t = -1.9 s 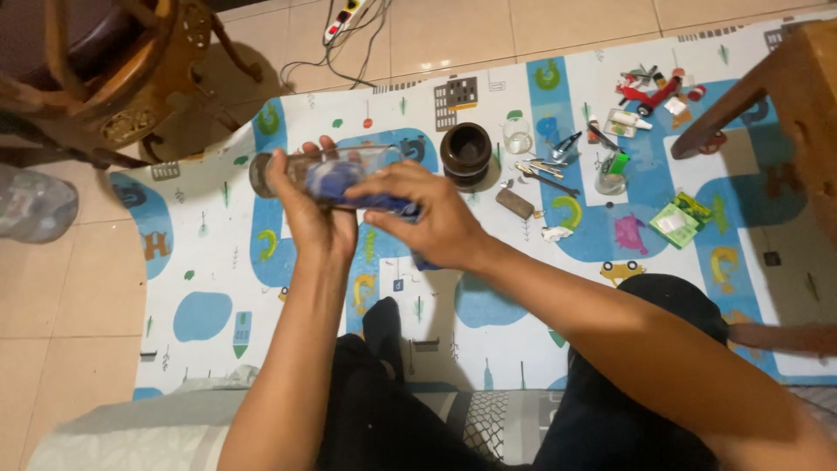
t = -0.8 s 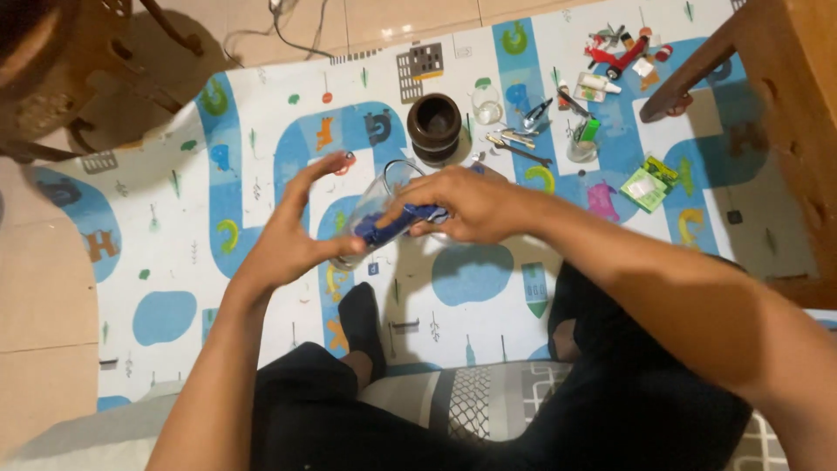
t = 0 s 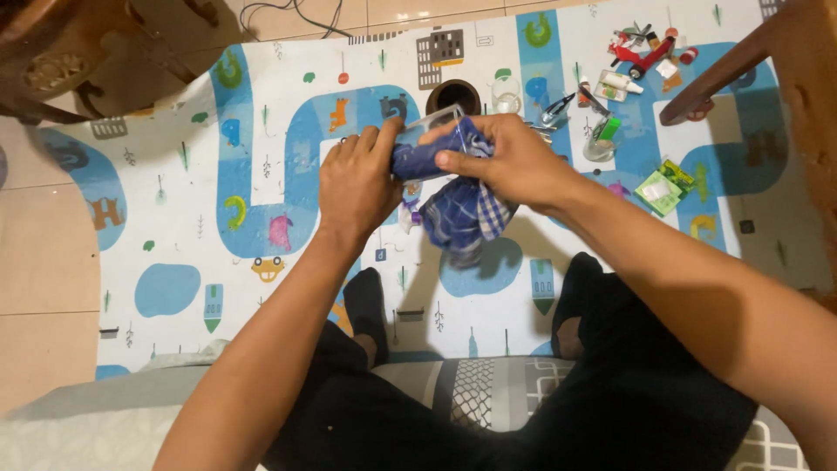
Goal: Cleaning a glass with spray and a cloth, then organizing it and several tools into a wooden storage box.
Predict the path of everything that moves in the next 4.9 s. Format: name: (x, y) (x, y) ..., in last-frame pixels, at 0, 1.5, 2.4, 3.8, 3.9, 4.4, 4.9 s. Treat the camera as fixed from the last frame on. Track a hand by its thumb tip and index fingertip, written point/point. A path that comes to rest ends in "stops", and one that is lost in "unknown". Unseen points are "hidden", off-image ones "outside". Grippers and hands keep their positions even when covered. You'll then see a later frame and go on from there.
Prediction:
tall clear drinking glass: (405, 150) (447, 173) (447, 181) (500, 201) stops
blue checked cloth: (455, 203) (488, 165) (525, 175) (518, 206) stops
thin dark metal file: hidden hidden hidden (560, 178) (556, 186) (512, 198) (507, 214)
left hand: (392, 170)/(397, 121) (483, 208)/(475, 173) (452, 216)/(448, 174) (508, 209)/(497, 182) stops
right hand: (439, 168)/(425, 147) (466, 87)/(487, 122) (541, 149)/(542, 142) (585, 161)/(590, 154) (584, 165)/(589, 156) (509, 187)/(516, 177) (514, 166)/(535, 146)

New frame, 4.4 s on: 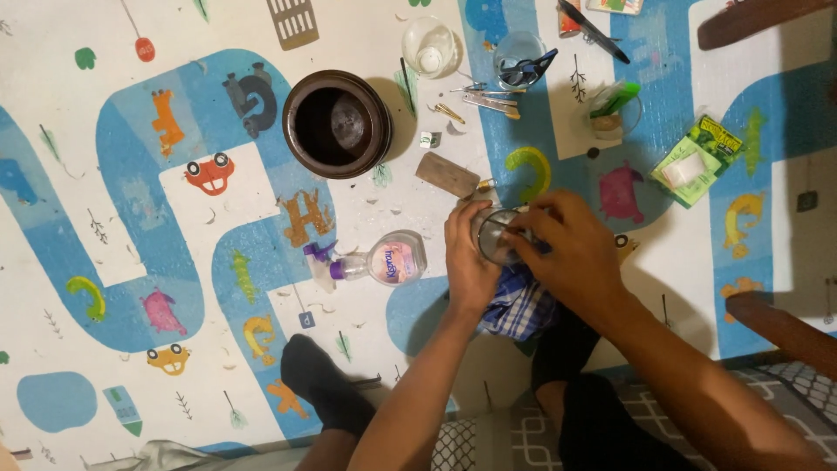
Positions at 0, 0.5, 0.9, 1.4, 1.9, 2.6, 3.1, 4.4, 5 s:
tall clear drinking glass: (498, 235) (503, 236) (503, 233) (511, 224) (508, 232) (544, 144) (534, 140) stops
thin dark metal file: (514, 230) (507, 228) (507, 225) (511, 214) (507, 224) (544, 134) hidden hidden hidden
bunch of metal nail clippers: (493, 102) (493, 102) (528, 140) (535, 227) (509, 230) (540, 142) (529, 143) stops
small brass metal piece: (485, 184) (485, 184) (485, 184) (485, 184) (485, 184) hidden hidden (522, 187) (538, 127)
left hand: (515, 236)/(486, 200) (512, 239)/(489, 201) (513, 239)/(489, 201) (521, 239)/(492, 196) (520, 244)/(491, 200) (510, 193)/(500, 139) (508, 211)/(504, 170) (516, 195)/(511, 176) (538, 160)/(533, 138)
right hand: (510, 238)/(521, 222) (508, 134)/(539, 88) (516, 152)/(538, 129) (541, 256)/(542, 207) (579, 230)/(582, 177) (522, 175)/(570, 113) (588, 190)/(605, 174) (590, 181)/(601, 150) (643, 203)/(657, 184)

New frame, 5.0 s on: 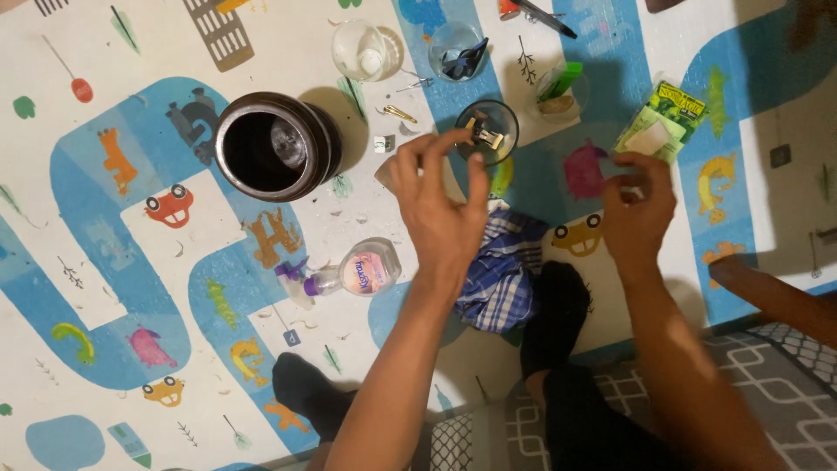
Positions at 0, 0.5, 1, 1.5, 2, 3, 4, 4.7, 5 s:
brown rectangular sharpening stone: (391, 174) (396, 180) (381, 197) stops
gold nail clipper: (399, 114) (399, 114) hidden hidden hidden (442, 223) (451, 233) (451, 223) (468, 212)
small silver metal tool: (416, 84) (416, 84) (416, 84) hidden hidden (459, 219) (477, 216) (486, 208) (478, 208)
left hand: (479, 160)/(468, 138) (428, 175)/(368, 170) (411, 141)/(399, 97) (407, 129)/(409, 114) (423, 141)/(411, 119) (446, 222)/(446, 228) (471, 227)/(471, 217) (447, 232)/(455, 199) (459, 217)/(452, 190)
right hand: (609, 181)/(620, 160) (512, 196)/(512, 173) (492, 214)/(489, 198) (488, 222)/(485, 204) (482, 223)/(478, 206) (470, 237)/(469, 214) (485, 232)/(485, 210) (494, 218)/(491, 200) (481, 220)/(477, 199)

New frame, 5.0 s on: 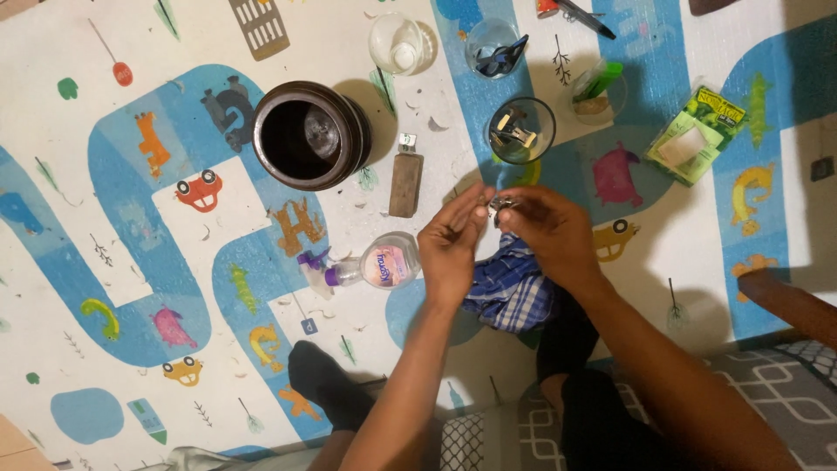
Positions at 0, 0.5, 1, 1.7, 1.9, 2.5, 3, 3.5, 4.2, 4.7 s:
gold nail clipper: (494, 207) (507, 204) (525, 198) (573, 184) (618, 147) (629, 126) (410, 195) (285, 146) (301, 132) (301, 132)
small silver metal tool: (505, 204) (514, 206) (543, 192) (581, 174) (558, 177) (480, 187) (400, 198) (255, 169) hidden hidden
left hand: (484, 211)/(479, 183) (497, 224)/(488, 183) (524, 240)/(504, 180) (526, 227)/(523, 200) (521, 228)/(522, 206) (519, 235)/(525, 215) (340, 240)/(330, 228) (265, 227)/(251, 210) (504, 272)/(496, 241) (446, 267)/(440, 235)
right hand: (507, 216)/(504, 194) (508, 217)/(506, 195) (521, 210)/(517, 194) (583, 182)/(576, 164) (624, 145)/(623, 133) (637, 137)/(641, 106) (399, 226)/(392, 180) (286, 211)/(241, 152) (632, 236)/(673, 195) (666, 103)/(672, 67)

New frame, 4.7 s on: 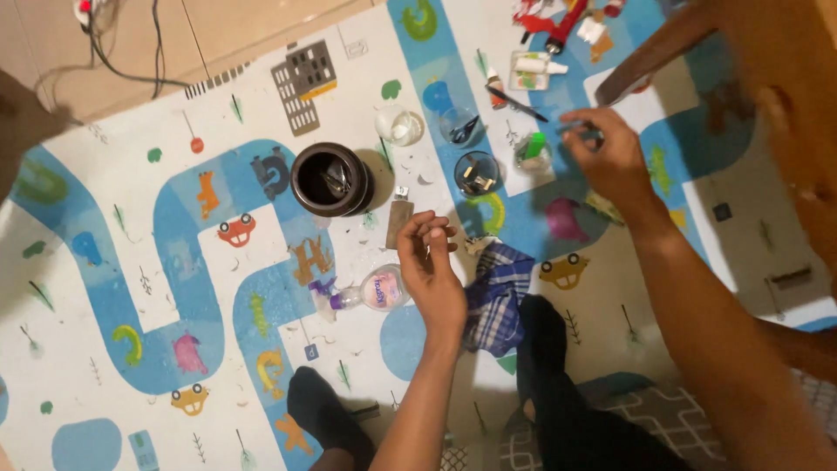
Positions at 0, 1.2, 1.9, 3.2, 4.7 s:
black pen: (518, 103) (561, 102) outside hidden (275, 283)
left hand: (438, 229)/(432, 214) (473, 153)/(473, 140) outside unknown
right hand: (565, 138)/(562, 118) (554, 114)/(545, 107) outside unknown

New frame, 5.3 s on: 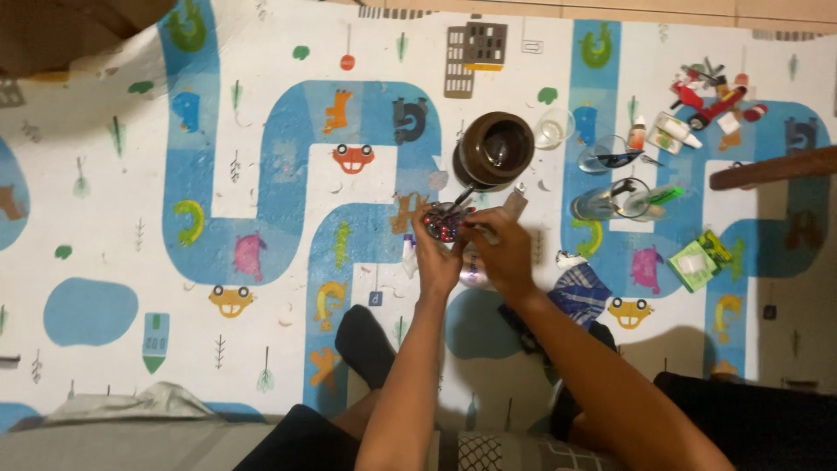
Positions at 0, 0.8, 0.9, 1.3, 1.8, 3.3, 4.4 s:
left hand: (467, 232)/(430, 204) (487, 269)/(434, 255) (539, 293)/(488, 264) outside outside outside outside
right hand: (466, 229)/(470, 218) (546, 306)/(574, 257) (616, 348)/(651, 293) outside outside outside outside

